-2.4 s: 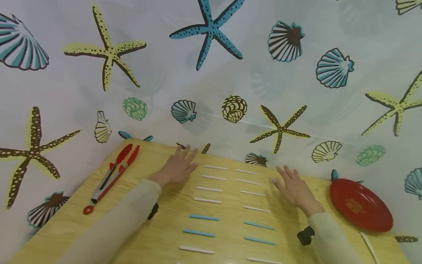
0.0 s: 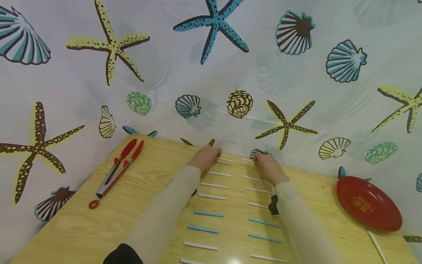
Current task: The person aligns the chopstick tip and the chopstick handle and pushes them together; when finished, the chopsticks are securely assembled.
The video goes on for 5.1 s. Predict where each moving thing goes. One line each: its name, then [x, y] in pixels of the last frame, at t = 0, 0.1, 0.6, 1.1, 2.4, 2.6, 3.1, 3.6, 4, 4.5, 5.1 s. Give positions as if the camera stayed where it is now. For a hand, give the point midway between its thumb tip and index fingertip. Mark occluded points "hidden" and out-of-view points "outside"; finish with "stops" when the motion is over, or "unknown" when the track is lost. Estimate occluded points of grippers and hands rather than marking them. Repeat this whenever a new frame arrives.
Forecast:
white chopstick handle: [222, 159] [224, 158] [226, 166] [227, 184] [229, 189] [228, 189] [231, 190] [229, 191] [229, 198] [219, 197] [182, 200]
white chopstick tip: [251, 161] [253, 162] [257, 170] [255, 189] [251, 194] [250, 193] [250, 193] [247, 193] [244, 195] [235, 184] [197, 169]
left hand: [206, 157] [208, 156] [212, 162] [211, 178] [212, 184] [210, 183] [211, 182] [209, 184] [213, 195] [207, 195] [180, 182]
right hand: [239, 159] [240, 160] [244, 167] [242, 184] [239, 190] [239, 191] [237, 191] [235, 190] [233, 192] [228, 171] [236, 170]

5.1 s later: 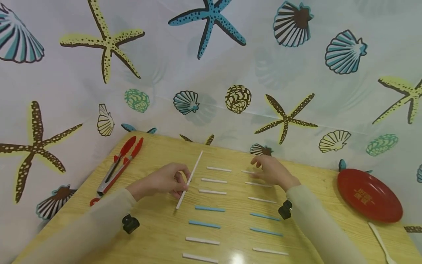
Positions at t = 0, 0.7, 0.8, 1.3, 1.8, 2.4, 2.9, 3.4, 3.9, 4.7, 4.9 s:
white chopstick handle: [182, 196] [153, 196] [150, 198] [140, 197] stops
white chopstick tip: [196, 166] [165, 170] [163, 172] [154, 172] stops
white chopstick handle: [219, 169] [219, 169] [219, 169] [219, 169] [219, 169] [219, 169] [222, 167] [221, 164] [225, 163] [232, 174] [234, 175]
white chopstick tip: [251, 172] [251, 172] [251, 172] [251, 172] [251, 172] [251, 172] [253, 172] [255, 171] [259, 165] [255, 176] [257, 176]
left hand: [180, 179] [153, 181] [151, 182] [142, 182] unknown
right hand: [236, 165] [236, 168] [235, 169] [236, 169] [236, 169] [236, 168] [237, 167] [239, 166] [242, 164] [241, 175] [243, 176]

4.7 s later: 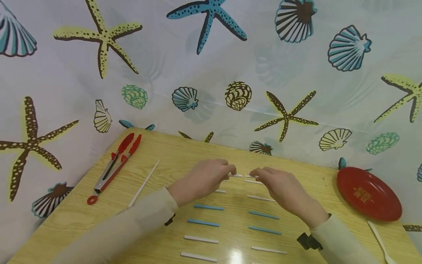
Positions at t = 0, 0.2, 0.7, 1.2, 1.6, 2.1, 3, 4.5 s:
white chopstick handle: [230, 175] [232, 176] [234, 176] [235, 180] [237, 182] [236, 182] [220, 179] [150, 199]
white chopstick tip: [254, 177] [256, 177] [256, 178] [253, 181] [254, 183] [253, 183] [241, 163] [164, 173]
left hand: [218, 172] [220, 174] [222, 174] [223, 177] [224, 178] [223, 177] [210, 178] [154, 182]
right hand: [240, 174] [242, 174] [242, 176] [244, 178] [243, 180] [241, 180] [241, 161] [241, 177]

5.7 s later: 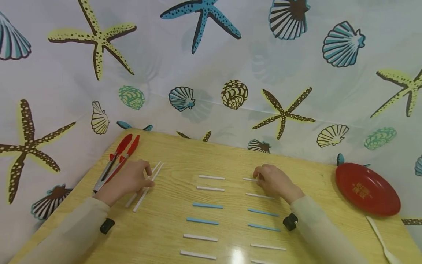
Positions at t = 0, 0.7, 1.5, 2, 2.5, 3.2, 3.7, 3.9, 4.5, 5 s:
white chopstick handle: [141, 199] [142, 194] [143, 189] stops
white chopstick handle: [212, 177] [212, 177] [212, 177] [212, 176] [215, 169] [219, 167] stops
white chopstick tip: [253, 180] [253, 181] [251, 174] [250, 174] [252, 173] [248, 170] [246, 168] stops
left hand: [149, 176] [191, 166] [199, 171] [199, 170] [202, 165] [208, 163] stops
right hand: [240, 175] [240, 175] [236, 170] [237, 170] [238, 170] [233, 168] stops

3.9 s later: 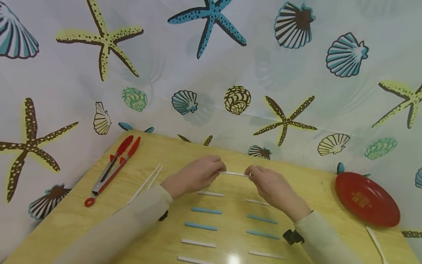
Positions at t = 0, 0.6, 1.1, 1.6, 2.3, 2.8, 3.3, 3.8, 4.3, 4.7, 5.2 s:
white chopstick handle: [223, 172] [223, 173] [225, 172] [227, 175] [230, 179] [218, 174] [190, 187] [174, 196] [157, 205] stops
white chopstick tip: [246, 175] [245, 175] [245, 174] [245, 176] [238, 178] [232, 159] [199, 157] [186, 169] [168, 177] [167, 180] [165, 179]
left hand: [211, 168] [210, 169] [210, 168] [211, 169] [215, 176] [207, 175] [187, 170] [174, 177] [160, 184] [157, 182] [155, 181]
right hand: [233, 173] [233, 173] [233, 172] [234, 173] [228, 176] [234, 166] [241, 189] [239, 190] [240, 193] stops

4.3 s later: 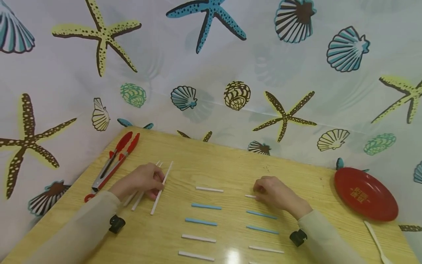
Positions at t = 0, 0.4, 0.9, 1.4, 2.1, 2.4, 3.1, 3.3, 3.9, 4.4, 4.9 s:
white chopstick handle: [210, 189] [210, 189] [210, 189] [210, 189] [213, 188] [216, 180] [229, 169] [228, 171] [232, 173] [235, 177] [236, 177]
white chopstick tip: [253, 197] [253, 197] [253, 197] [255, 196] [255, 190] [257, 185] [259, 172] [255, 175] [252, 175] stops
left hand: [159, 180] [157, 179] [155, 177] [180, 172] [203, 182] [205, 175] [217, 167] [217, 168] [219, 171] stops
right hand: [239, 189] [241, 190] [241, 190] [239, 189] [238, 185] [239, 181] [240, 170] [237, 171] [236, 172] [237, 176] [237, 177]

